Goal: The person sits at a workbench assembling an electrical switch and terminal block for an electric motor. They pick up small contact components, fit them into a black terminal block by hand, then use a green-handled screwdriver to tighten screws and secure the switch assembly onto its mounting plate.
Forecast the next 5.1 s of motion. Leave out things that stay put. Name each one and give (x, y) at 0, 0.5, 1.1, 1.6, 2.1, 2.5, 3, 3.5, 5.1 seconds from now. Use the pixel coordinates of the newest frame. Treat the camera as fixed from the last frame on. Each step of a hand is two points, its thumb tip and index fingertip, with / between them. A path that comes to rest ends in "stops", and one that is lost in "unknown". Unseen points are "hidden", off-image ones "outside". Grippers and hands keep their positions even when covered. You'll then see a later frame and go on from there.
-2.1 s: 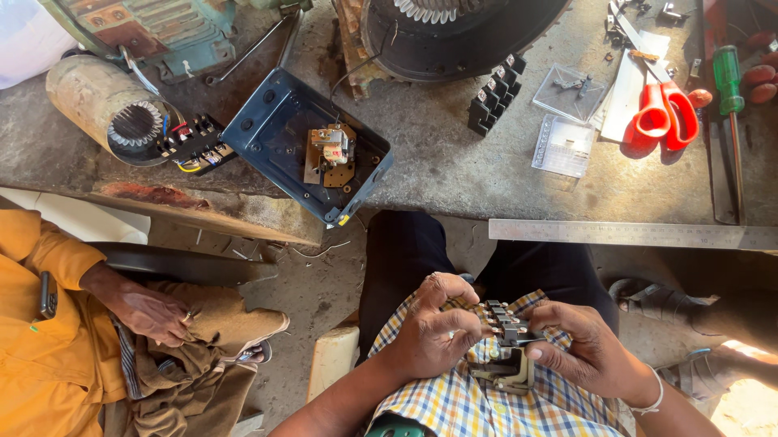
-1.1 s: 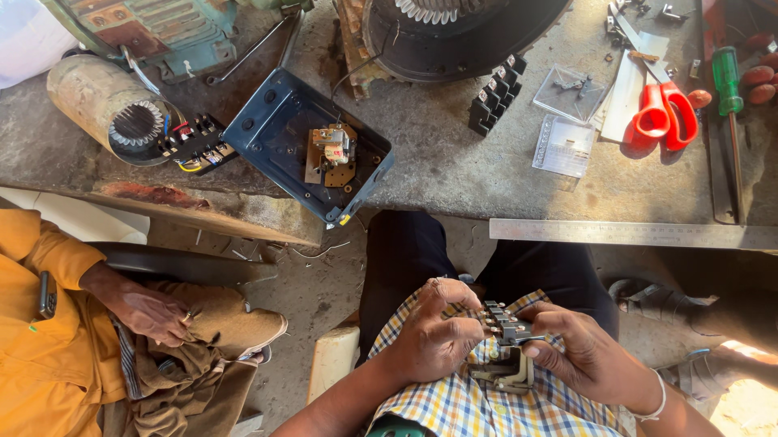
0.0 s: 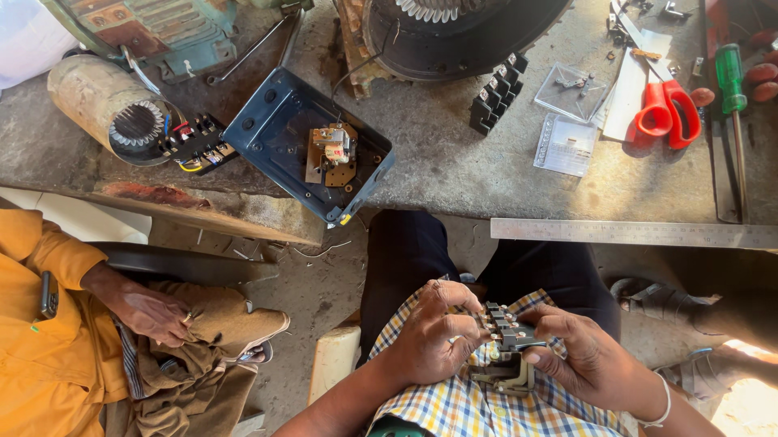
black contact block with brass bracket: (508, 346) (508, 346) (509, 346) (508, 345) (508, 347) (508, 359) (506, 355) (526, 311) (473, 197)
left hand: (490, 338)/(472, 329) (490, 337)/(471, 325) (490, 335)/(469, 324) (490, 335)/(469, 324) (484, 337)/(490, 271) (484, 356)/(508, 294) (484, 346)/(505, 285) (483, 327)/(490, 283) (475, 320)/(449, 321)
right hand: (534, 361)/(541, 316) (531, 366)/(566, 301) (531, 365)/(564, 301) (532, 367)/(565, 300) (532, 367)/(540, 300) (547, 391)/(548, 332) (542, 388)/(537, 325) (542, 323)/(536, 275) (488, 241)/(500, 204)

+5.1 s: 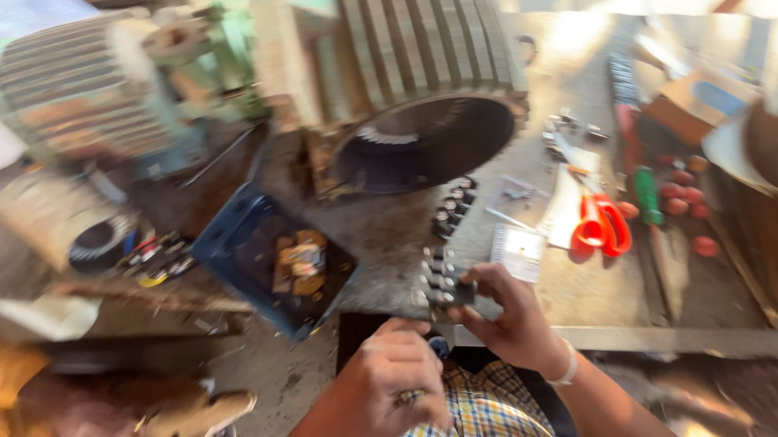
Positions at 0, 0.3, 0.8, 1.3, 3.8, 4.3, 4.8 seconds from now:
black contact block with brass bracket: (442, 286) (426, 264) (425, 253) stops
red-handled scissors: (594, 206) (594, 206) (594, 206) (593, 203) hidden outside hidden
left hand: (452, 414)/(428, 411) (448, 389)/(435, 381) (457, 367)/(451, 360) (451, 374)/(448, 362) unknown
right hand: (460, 312)/(468, 278) (435, 273)/(450, 244) unknown

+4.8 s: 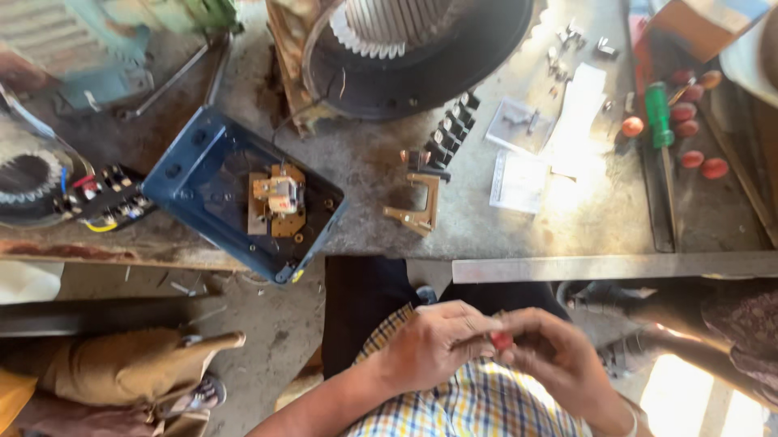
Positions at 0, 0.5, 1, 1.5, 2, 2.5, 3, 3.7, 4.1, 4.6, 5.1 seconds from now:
small red fruit: (500, 340) (465, 299) (450, 288) (450, 296) (449, 289) (448, 282) (451, 279) (451, 282) (451, 276) (448, 278) (510, 326)
left hand: (489, 349)/(496, 326) (448, 284)/(448, 280) (451, 286)/(452, 277) (453, 288)/(454, 281) (450, 280)/(455, 270) (446, 268)/(453, 261) (455, 274)/(454, 260) (450, 270)/(442, 243) (457, 280)/(441, 247) (455, 274)/(431, 244) (455, 292)/(447, 254)
right hand: (512, 356)/(504, 333) (459, 290)/(451, 280) (432, 285)/(430, 271) (436, 281)/(430, 272) (438, 266)/(430, 261) (451, 271)/(439, 259) (445, 271)/(441, 256) (452, 265)/(436, 258) (462, 262)/(445, 248) (447, 272)/(443, 256) (526, 325)/(520, 304)

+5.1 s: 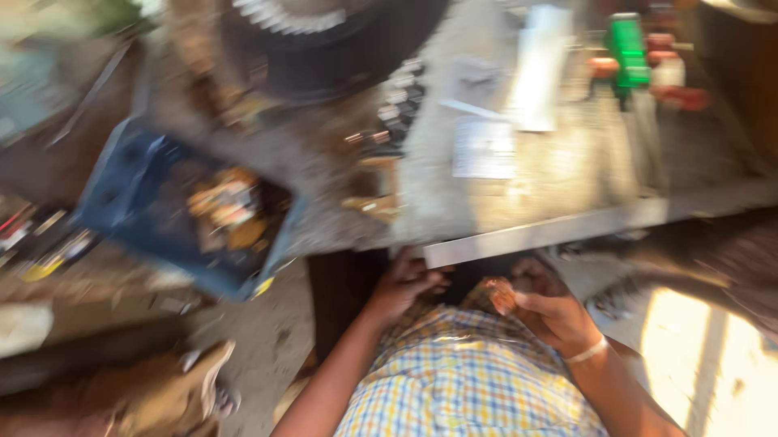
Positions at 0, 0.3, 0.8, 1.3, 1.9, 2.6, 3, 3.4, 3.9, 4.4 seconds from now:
small red fruit: (500, 294) (638, 294) (667, 293) (619, 296) (574, 321) (589, 333) (588, 336) (585, 316) (632, 421) (584, 297)
left hand: (442, 267)/(429, 230) (409, 253)/(404, 224) (409, 244)/(407, 221) (473, 333)/(476, 325) (561, 321)/(582, 311) (587, 327)/(590, 313) (590, 334)/(591, 322) (570, 325)/(569, 322) (407, 305)/(421, 293) (514, 262)/(533, 240)
right hand: (516, 290)/(507, 270) (661, 310)/(679, 291) (693, 306)/(711, 287) (646, 312)/(669, 279) (594, 321)/(592, 281) (602, 331)/(587, 281) (605, 331)/(590, 278) (618, 326)/(608, 272) outside/(697, 380) (615, 301)/(609, 252)

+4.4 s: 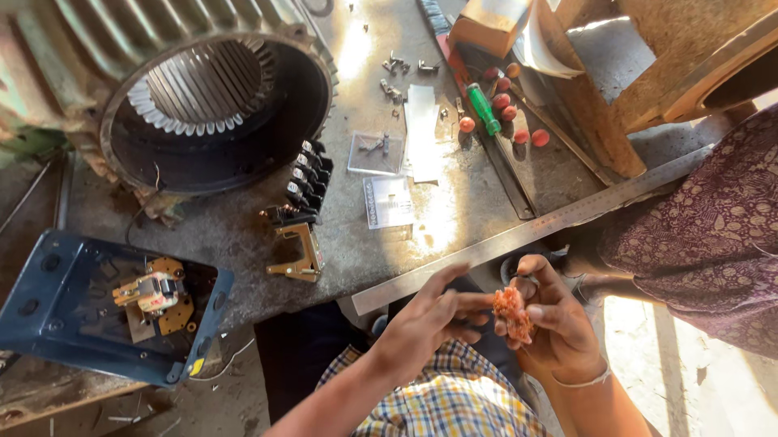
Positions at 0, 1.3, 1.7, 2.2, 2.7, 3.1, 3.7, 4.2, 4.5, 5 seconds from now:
small red fruit: (512, 313) (509, 294) (539, 366) hidden hidden hidden hidden hidden hidden hidden
left hand: (445, 294)/(462, 271) (485, 318)/(498, 264) (430, 353)/(424, 301) (424, 361)/(406, 326) (505, 305)/(514, 293) (354, 296)/(360, 278) (383, 294)/(387, 283) (378, 326)/(370, 317) (277, 390)/(277, 378) (296, 344)/(294, 339)
right hand: (535, 311)/(522, 269) (536, 289)/(525, 263) (574, 346)/(579, 295) (630, 386)/(642, 333) (523, 325)/(529, 305) (516, 274)/(516, 261) (352, 324)/(346, 306) (375, 285)/(374, 275) (467, 258)/(469, 251) (413, 271)/(412, 262)

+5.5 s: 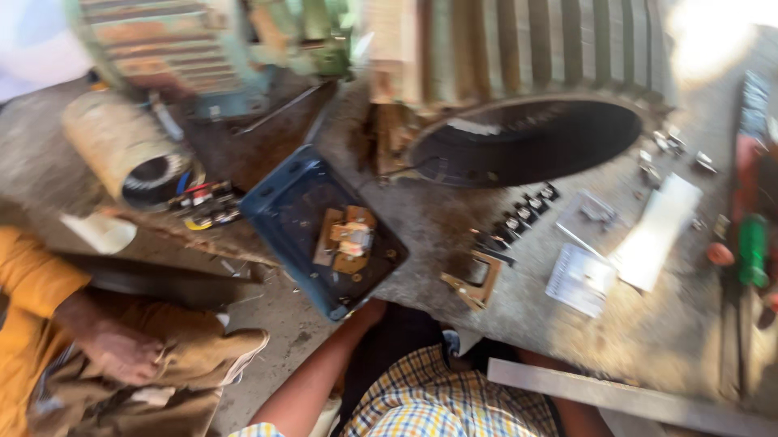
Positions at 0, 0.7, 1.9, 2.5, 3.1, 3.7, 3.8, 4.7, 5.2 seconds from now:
switch coil on brass mounting plate: (346, 238) (346, 238) (346, 238) (363, 221) (365, 218) (357, 213) (367, 213) (398, 219) (408, 218)
left hand: (400, 271)/(401, 266) (455, 357)/(470, 338) (362, 250)/(330, 196) (360, 235)/(350, 222) (364, 223)/(362, 210) (379, 217)/(379, 188) (382, 215)/(383, 187) (386, 230)/(396, 193) (380, 231)/(397, 193)
right hand: (510, 318)/(509, 303) (470, 353)/(459, 330) (417, 349)/(410, 311) (377, 258)/(375, 189) (377, 237)/(373, 197) (375, 234)/(348, 187) (386, 232)/(362, 186) (426, 227)/(414, 183) (414, 235)/(439, 181)

